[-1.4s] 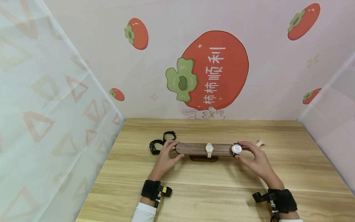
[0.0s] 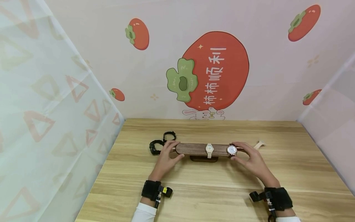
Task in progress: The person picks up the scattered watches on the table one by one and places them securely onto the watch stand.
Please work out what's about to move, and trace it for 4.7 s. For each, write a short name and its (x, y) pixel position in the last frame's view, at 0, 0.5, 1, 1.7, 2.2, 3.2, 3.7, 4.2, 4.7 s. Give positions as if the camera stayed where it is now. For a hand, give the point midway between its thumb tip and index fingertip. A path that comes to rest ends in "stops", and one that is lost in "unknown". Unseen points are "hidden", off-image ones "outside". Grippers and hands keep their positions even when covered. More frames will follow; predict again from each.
white-faced watch with dark brown strap: (232, 150) (224, 150) (219, 150) (220, 149) stops
right hand: (230, 151) (223, 152) (217, 151) (218, 150) (219, 149) (244, 145) (260, 143) (259, 145) (261, 146)

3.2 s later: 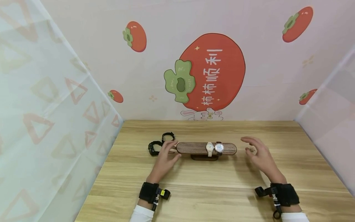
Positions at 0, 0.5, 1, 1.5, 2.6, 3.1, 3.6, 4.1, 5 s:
cream watch: (256, 145) (256, 146) (256, 146) (257, 146) (247, 151) (241, 154) (233, 158) (223, 158) (213, 156)
left hand: (177, 149) (177, 150) (177, 149) (177, 150) (177, 149) (177, 149) (178, 149) (187, 150) (205, 155)
right hand: (242, 144) (257, 142) (257, 145) (258, 145) (248, 151) (241, 155) (233, 159) (222, 159) (212, 156)

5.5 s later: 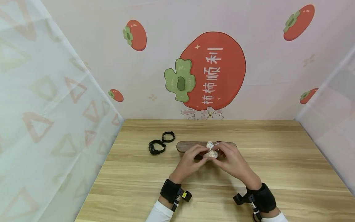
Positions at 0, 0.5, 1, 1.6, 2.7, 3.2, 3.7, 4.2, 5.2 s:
left hand: (207, 156) (205, 156) (204, 155) (204, 155) (203, 155) (205, 155) (205, 155) (204, 155) (192, 149)

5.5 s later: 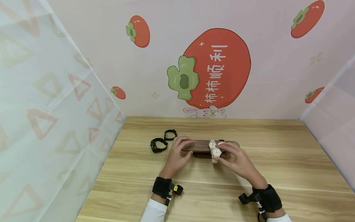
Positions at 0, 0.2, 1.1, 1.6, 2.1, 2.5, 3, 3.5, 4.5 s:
cream watch: (216, 154) (219, 153) (232, 153) (237, 152) (243, 151) (246, 149) (243, 147) (240, 147) (237, 147)
left hand: (191, 147) (189, 147) (183, 145) stops
right hand: (214, 154) (217, 154) (229, 153) (236, 153) (242, 152) (245, 150) (241, 148) (239, 148) (235, 148)

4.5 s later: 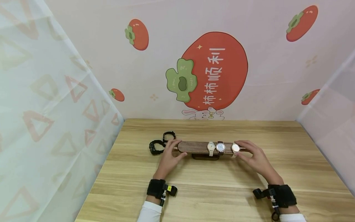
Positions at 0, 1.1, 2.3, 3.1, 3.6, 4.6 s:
left hand: (182, 148) (182, 147) (182, 147) (176, 147) (168, 140) (164, 137)

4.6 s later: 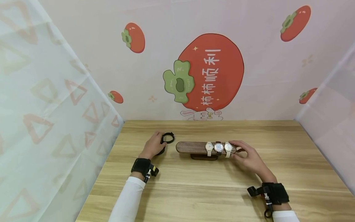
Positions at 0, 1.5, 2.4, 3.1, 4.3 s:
left hand: (162, 138) (163, 138) (165, 136) (165, 137) (169, 142)

